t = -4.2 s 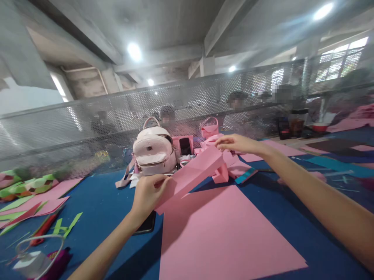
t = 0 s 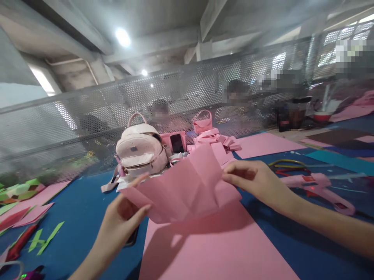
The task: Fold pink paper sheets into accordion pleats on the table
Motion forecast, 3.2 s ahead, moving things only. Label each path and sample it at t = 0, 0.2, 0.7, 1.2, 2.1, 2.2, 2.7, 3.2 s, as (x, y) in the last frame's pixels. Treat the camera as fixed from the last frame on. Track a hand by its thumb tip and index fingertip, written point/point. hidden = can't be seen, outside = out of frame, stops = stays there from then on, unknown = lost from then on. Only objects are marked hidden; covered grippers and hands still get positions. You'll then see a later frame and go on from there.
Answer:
creased pink paper sheet: (184, 189) (186, 177) (178, 192) (205, 207) (205, 186) (204, 187) (208, 191) (177, 184)
left hand: (149, 199)/(148, 182) (141, 167)/(128, 134) (131, 163)/(151, 142) (167, 176)/(171, 179) (142, 158)/(144, 160) (149, 161)/(152, 159) (169, 169)/(172, 169) (135, 156)/(137, 156)
right hand: (220, 177)/(226, 183) (198, 159)/(202, 164) (181, 166)/(180, 172) (178, 177)/(177, 178) (185, 165)/(187, 166) (184, 166)/(186, 167) (176, 170)/(177, 170) (196, 170)/(201, 172)

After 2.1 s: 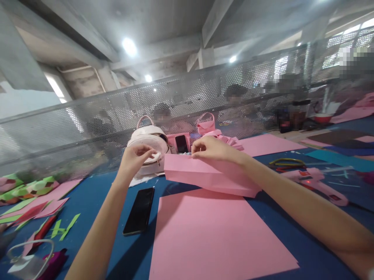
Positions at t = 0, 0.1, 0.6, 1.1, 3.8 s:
creased pink paper sheet: (210, 174) (210, 175) (213, 177) (188, 171) (213, 214)
left hand: (158, 151)/(159, 153) (164, 153)/(166, 153) (180, 160)/(183, 160) (154, 148)/(155, 149) unknown
right hand: (194, 157)/(195, 158) (193, 158)/(194, 159) (186, 161)/(187, 162) (203, 159)/(208, 162) (236, 208)/(254, 219)

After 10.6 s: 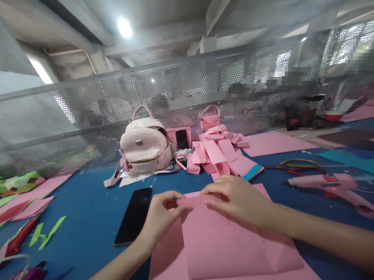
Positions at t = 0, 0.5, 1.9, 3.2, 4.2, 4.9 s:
creased pink paper sheet: (234, 237) (226, 240) (226, 240) (210, 202) (243, 225) (229, 225)
left hand: (193, 206)/(188, 205) (187, 198)/(185, 199) (191, 202)/(187, 205) (170, 183)/(170, 188) (200, 224)/(197, 191) (214, 262)/(212, 254)
right hand: (207, 199)/(201, 196) (203, 199)/(203, 201) (204, 197)/(205, 202) (214, 165)/(216, 167) (212, 176)/(223, 182) (193, 210)/(193, 212)

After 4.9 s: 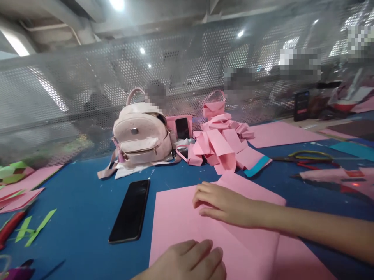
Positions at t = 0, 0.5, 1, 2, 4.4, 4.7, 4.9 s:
creased pink paper sheet: (245, 229) (228, 204) (233, 209) (233, 214) (231, 208) (229, 210) (230, 212)
right hand: (199, 209)/(199, 212) (196, 198)/(201, 202) (191, 205)/(199, 207) (191, 202)/(199, 206) (191, 208)/(199, 210) (192, 206)/(203, 206) (192, 204)/(201, 208)

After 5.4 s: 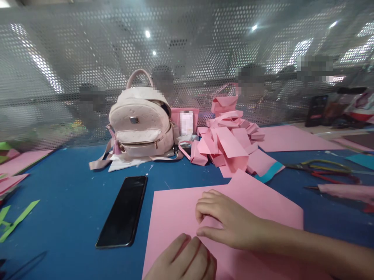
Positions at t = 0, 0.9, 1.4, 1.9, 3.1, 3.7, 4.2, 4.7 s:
creased pink paper sheet: (254, 229) (254, 227) (255, 226) (256, 227) (259, 230) (258, 244) (260, 252) (267, 261)
left hand: (205, 256)/(212, 255) (206, 253)/(212, 254) (209, 254)/(212, 253) (211, 260)/(212, 255) (209, 259)/(217, 256) (215, 264)/(223, 260) outside outside
right hand: (198, 232)/(207, 228) (199, 223)/(209, 230) (199, 225)/(208, 230) (200, 224)/(209, 230) (201, 225)/(209, 230) (204, 228)/(191, 211) (206, 229)/(190, 211) (209, 233)/(193, 212)

